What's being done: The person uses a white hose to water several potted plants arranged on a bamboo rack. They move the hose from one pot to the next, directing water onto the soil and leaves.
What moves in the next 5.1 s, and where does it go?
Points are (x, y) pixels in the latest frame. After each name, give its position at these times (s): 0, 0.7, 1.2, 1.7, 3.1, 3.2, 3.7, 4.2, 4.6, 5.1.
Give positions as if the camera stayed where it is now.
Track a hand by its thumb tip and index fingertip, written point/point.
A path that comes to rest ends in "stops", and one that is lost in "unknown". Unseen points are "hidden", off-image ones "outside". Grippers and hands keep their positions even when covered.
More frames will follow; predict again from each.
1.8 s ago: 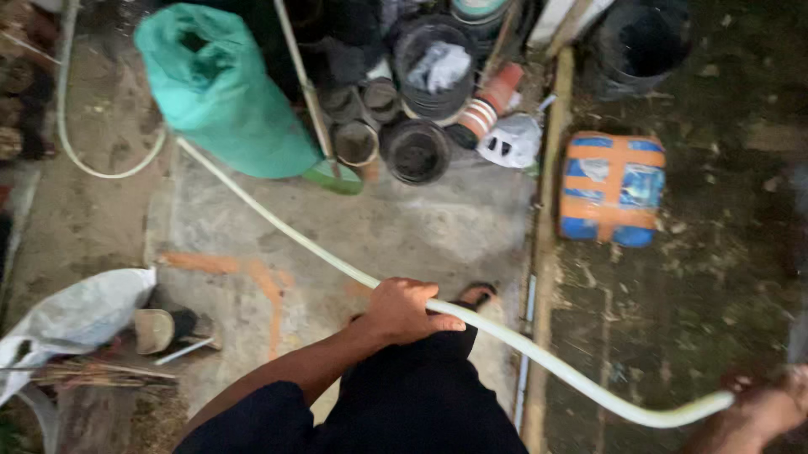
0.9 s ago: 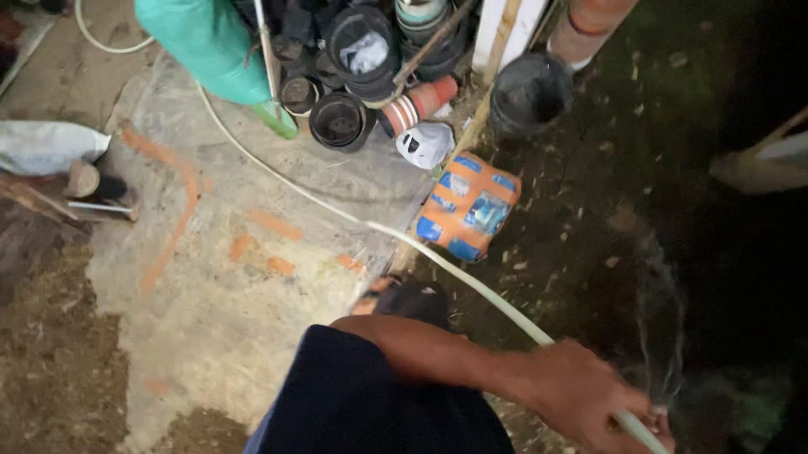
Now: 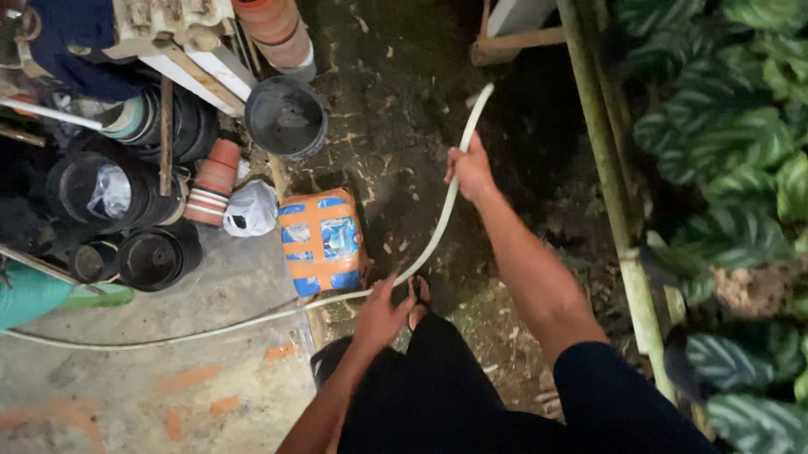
white garden hose: (429, 250) (344, 288) (344, 288) (344, 288) (344, 288) (50, 243) outside outside (3, 425) (49, 404)
left hand: (408, 303)/(390, 271) (362, 392)/(340, 392) outside outside outside outside outside outside outside outside
right hand: (448, 145)/(458, 121) (391, 264)/(383, 259) (331, 311)/(337, 304) (168, 365)/(172, 352) outside outside outside outside outside outside

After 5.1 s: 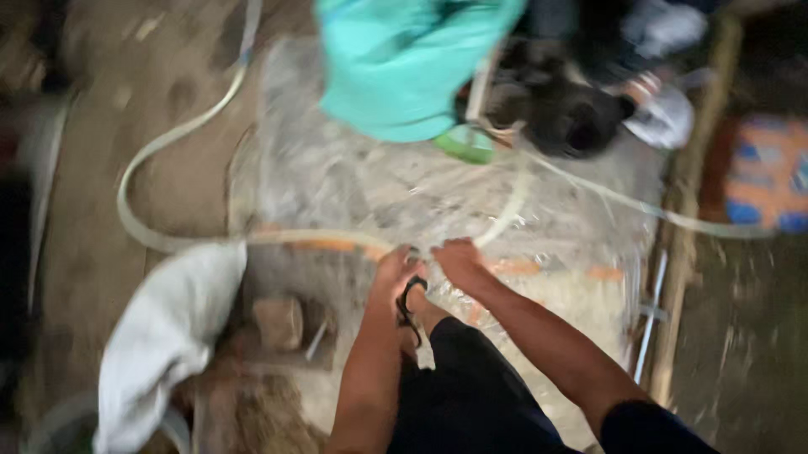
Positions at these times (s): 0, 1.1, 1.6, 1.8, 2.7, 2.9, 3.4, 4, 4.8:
white garden hose: (366, 240) (632, 187) (632, 187) (632, 187) (632, 187) (632, 187) (632, 187) (678, 256) outside
blue package with orange tape: (770, 174) (770, 174) (770, 174) (770, 174) outside (795, 133) (763, 64) (790, 62) (790, 62)
left hand: (408, 227)/(418, 229) (682, 354)/(670, 338) (770, 241)/(756, 238) (800, 207)/(789, 205) (803, 112)/(778, 96) (761, 113)/(731, 101) (715, 91)/(686, 70) outside outside
right hand: (441, 260)/(430, 249) (698, 400)/(693, 392) (797, 293)/(789, 289) outside/(802, 248) outside outside (758, 129)/(764, 113) (776, 207)/(774, 221) outside

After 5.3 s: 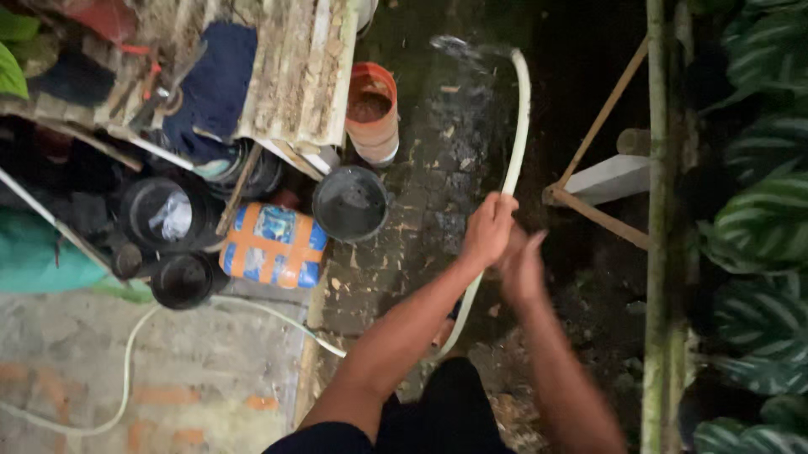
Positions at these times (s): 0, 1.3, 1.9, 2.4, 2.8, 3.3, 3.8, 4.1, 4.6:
white garden hose: (475, 284) (618, 123) outside outside outside outside outside outside outside
left hand: (514, 198)/(513, 207) (612, 159)/(614, 140) outside outside outside outside outside outside outside
right hand: (535, 228)/(492, 220) outside outside outside outside outside outside outside outside

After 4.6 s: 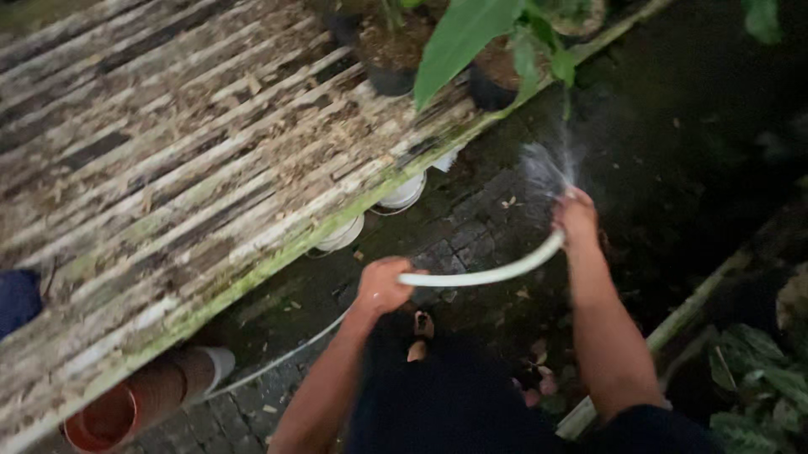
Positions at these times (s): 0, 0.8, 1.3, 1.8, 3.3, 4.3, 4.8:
white garden hose: (442, 280) (393, 139) (428, 91) (451, 88) (416, 23) (418, 11) (422, 9)
left hand: (420, 276)/(404, 279) (314, 82)/(327, 85) (429, 35)/(438, 40) (465, 10)/(464, 10) (421, 72)/(406, 39) (423, 58)/(410, 29) (430, 64)/(414, 30)
right hand: (565, 197)/(569, 183) outside outside outside outside outside outside

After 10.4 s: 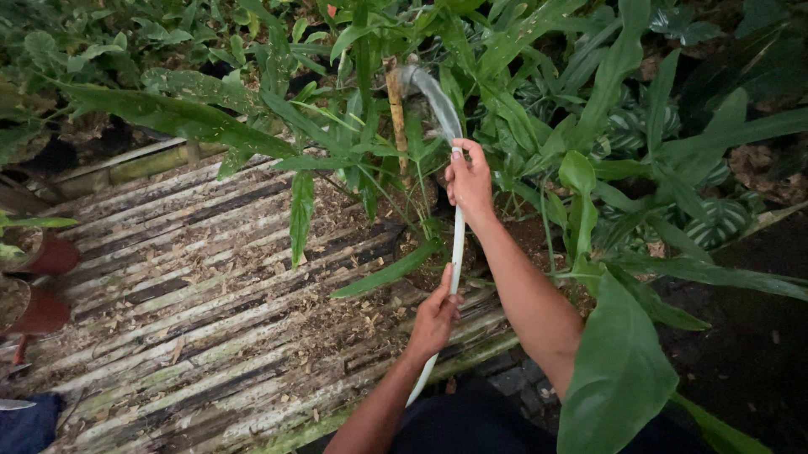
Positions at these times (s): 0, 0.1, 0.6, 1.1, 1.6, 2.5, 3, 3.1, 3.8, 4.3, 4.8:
white garden hose: (457, 252) (457, 252) (457, 253) (456, 253) (454, 255) (463, 273) (464, 273) (463, 273) (467, 254) (470, 247) (475, 248)
left hand: (455, 302)/(448, 264) (455, 302)/(448, 264) (454, 303)/(448, 264) (454, 299)/(447, 264) (452, 303)/(446, 268) (459, 316)/(454, 278) (459, 315)/(454, 277) (460, 315)/(454, 277) (458, 300)/(456, 261) (461, 292)/(456, 254) (467, 290)/(461, 254)
right hand: (456, 154)/(453, 143) (456, 154)/(453, 143) (455, 154)/(453, 144) (456, 154)/(454, 143) (455, 156)/(452, 144) (462, 170)/(461, 158) (462, 170)/(460, 157) (462, 173)/(462, 158) (461, 162)/(455, 136) (469, 150)/(465, 119) (466, 158)/(465, 122)

